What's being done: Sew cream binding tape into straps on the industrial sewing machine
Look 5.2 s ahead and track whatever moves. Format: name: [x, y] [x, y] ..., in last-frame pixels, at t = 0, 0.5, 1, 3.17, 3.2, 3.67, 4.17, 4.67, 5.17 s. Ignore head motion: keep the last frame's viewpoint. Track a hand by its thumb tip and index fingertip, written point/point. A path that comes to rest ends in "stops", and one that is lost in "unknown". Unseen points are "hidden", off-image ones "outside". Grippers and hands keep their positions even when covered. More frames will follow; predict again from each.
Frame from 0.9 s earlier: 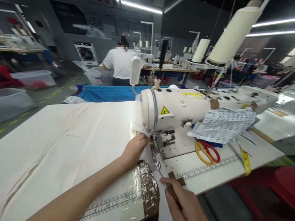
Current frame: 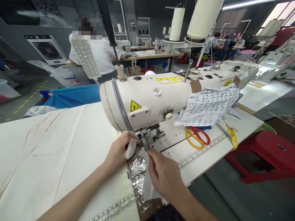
wooden-handled awl: [148, 155] [148, 153] [148, 152] hidden hidden [167, 183] [160, 170] [155, 163] [151, 170]
sheer white fabric piece: [146, 169] [146, 168] [145, 168] [159, 198] [159, 198] [153, 199] [148, 192] [146, 186] [141, 182]
cream binding tape: hidden hidden hidden hidden hidden [154, 166] [150, 159] [146, 154] hidden
left hand: [135, 141]/[138, 144] [136, 141]/[137, 142] [136, 141]/[137, 143] [134, 152]/[143, 143] [134, 152]/[143, 143] [132, 149]/[141, 142] [132, 150]/[141, 143] [136, 154]/[141, 146] [136, 152]/[140, 142]

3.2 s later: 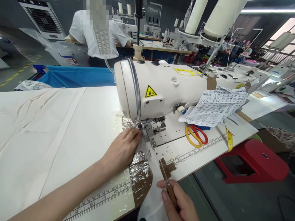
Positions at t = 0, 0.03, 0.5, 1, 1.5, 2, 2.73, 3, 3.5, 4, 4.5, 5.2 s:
wooden-handled awl: hidden hidden [164, 174] [159, 162] [155, 155] [151, 160] [153, 150] [148, 145] stops
sheer white fabric piece: [154, 187] [154, 187] [150, 188] [146, 181] [143, 175] [139, 171] [140, 160] [138, 157] stops
cream binding tape: hidden hidden [153, 157] [150, 151] [147, 145] hidden hidden hidden hidden hidden hidden hidden
left hand: [134, 142]/[143, 134] [134, 141]/[143, 134] [133, 138]/[142, 133] [133, 140]/[142, 134] [136, 143]/[142, 137] [136, 142]/[140, 133] [138, 131]/[138, 134] [139, 131]/[138, 134] [138, 130]/[138, 133] [139, 130]/[138, 133] [138, 131]/[139, 132] [135, 132]/[136, 133]

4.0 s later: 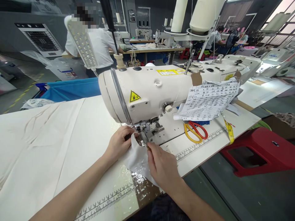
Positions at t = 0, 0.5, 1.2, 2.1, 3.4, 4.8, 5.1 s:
wooden-handled awl: [147, 145] [146, 145] [146, 146] [163, 186] [153, 169] [169, 160] [169, 160]
sheer white fabric piece: [138, 159] [137, 159] [137, 160] [147, 177] [146, 168] [138, 149] [130, 136]
cream binding tape: hidden hidden hidden [157, 165] hidden [158, 174] [158, 174]
left hand: [137, 133]/[136, 136] [136, 134]/[137, 135] [133, 135]/[135, 136] [137, 150]/[142, 139] [141, 157]/[145, 143] stops
right hand: [151, 151]/[146, 144] [149, 151]/[145, 144] [149, 151]/[146, 143] [171, 193]/[158, 182] [161, 175]/[150, 166] [167, 163]/[160, 160] [166, 162]/[160, 160]

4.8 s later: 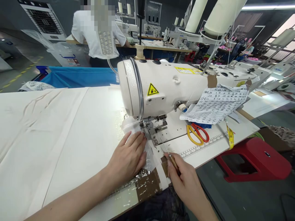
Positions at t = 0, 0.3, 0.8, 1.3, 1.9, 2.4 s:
wooden-handled awl: [171, 158] [171, 159] [172, 159] [174, 160] [152, 165] [146, 156]
sheer white fabric piece: [141, 144] [134, 131] [133, 128] [132, 126] [128, 119] [129, 120]
cream binding tape: [160, 171] [160, 171] [161, 172] [160, 171] [150, 146] [150, 143]
left hand: [145, 150]/[147, 139] [145, 151]/[147, 139] [145, 152]/[148, 140] [145, 152]/[148, 139] [141, 143]/[144, 133] [140, 143]/[143, 133]
right hand: [170, 161]/[163, 158] [169, 160]/[162, 157] [169, 160]/[163, 156] [170, 160]/[163, 156] [149, 160]/[142, 155] [148, 155]/[142, 149]

